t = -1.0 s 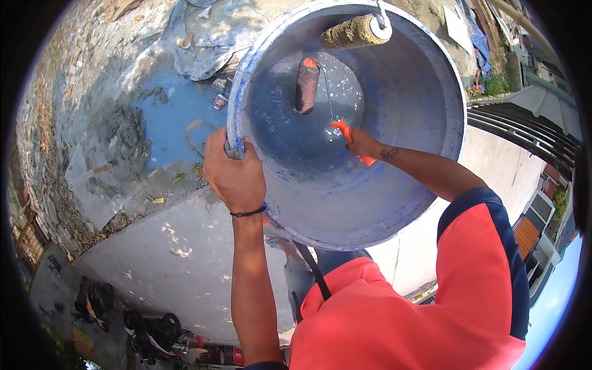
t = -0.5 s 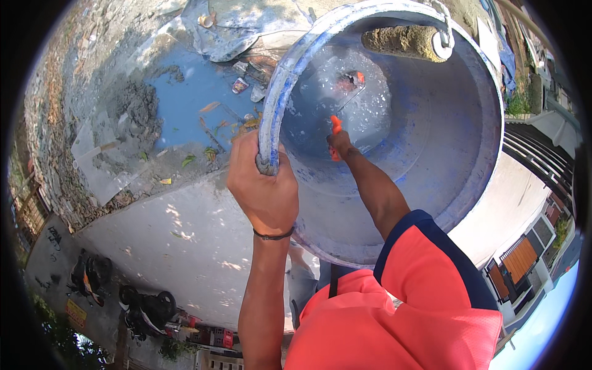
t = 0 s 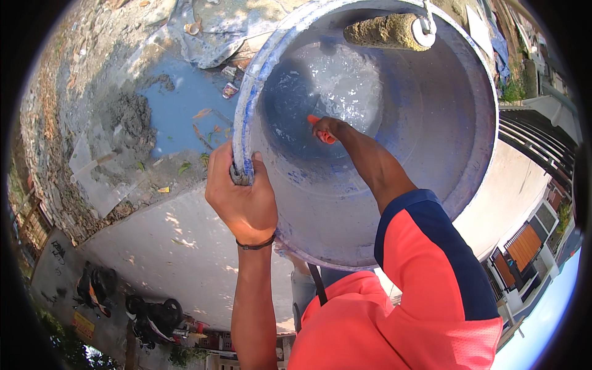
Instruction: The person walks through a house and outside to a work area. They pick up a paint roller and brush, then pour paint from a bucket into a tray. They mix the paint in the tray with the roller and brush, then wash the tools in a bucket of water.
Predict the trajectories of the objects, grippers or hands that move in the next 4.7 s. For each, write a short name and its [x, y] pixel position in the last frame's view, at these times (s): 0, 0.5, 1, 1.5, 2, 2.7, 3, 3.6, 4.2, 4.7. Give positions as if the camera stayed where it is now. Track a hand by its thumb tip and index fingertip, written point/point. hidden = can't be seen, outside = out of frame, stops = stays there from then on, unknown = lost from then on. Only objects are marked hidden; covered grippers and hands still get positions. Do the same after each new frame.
paint roller with orange handle: [316, 120] [328, 88] [319, 130] [323, 122] [337, 80] [353, 124] [451, 146] [470, 166] [461, 171] [408, 117]
small wooden-handled paintbrush: [240, 176] [244, 175] [240, 174] [244, 175] [247, 172] [233, 185] [228, 189] [341, 275] [361, 239] [330, 227]
left hand: [255, 160]/[243, 141] [254, 162]/[242, 141] [256, 159]/[242, 138] [256, 160]/[243, 140] [258, 157]/[245, 140] [261, 123]/[244, 120] [262, 118]/[235, 114] [372, 274]/[376, 220] [356, 186]/[374, 166] [307, 118]/[289, 113]
right hand: [319, 140]/[322, 141] [325, 140]/[325, 138] [335, 145]/[334, 144] [325, 143]/[329, 144] [330, 134]/[334, 134] [427, 226]/[438, 215] [425, 274]/[437, 267] [414, 251]/[423, 237] [412, 264]/[419, 249] [438, 237]/[447, 220]

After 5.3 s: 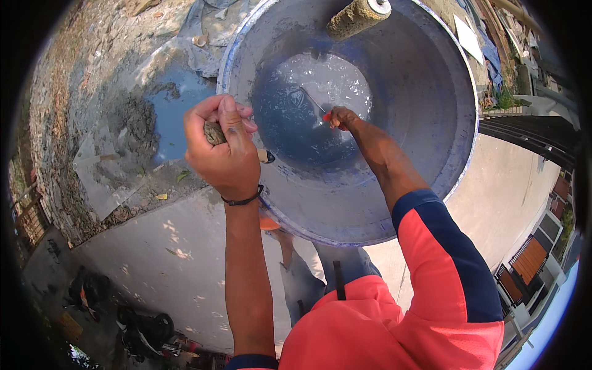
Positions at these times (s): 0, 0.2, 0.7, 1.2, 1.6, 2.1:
paint roller with orange handle: [314, 104] [315, 82] [308, 101] [465, 215] [402, 283] [381, 260]
small wooden-handled paintbrush: [259, 154] [258, 150] [220, 114] [208, 197] [200, 285] [240, 291]
left hand: [229, 97]/[223, 99] [235, 100]/[216, 107] [229, 91]/[220, 86] [145, 187]/[151, 178] [178, 274]/[181, 272] [234, 269]/[234, 264]
right hand: [332, 121]/[333, 122] [323, 118]/[324, 117] [370, 131]/[371, 129] [431, 235]/[437, 224] [384, 286]/[392, 276] [348, 288]/[348, 288]

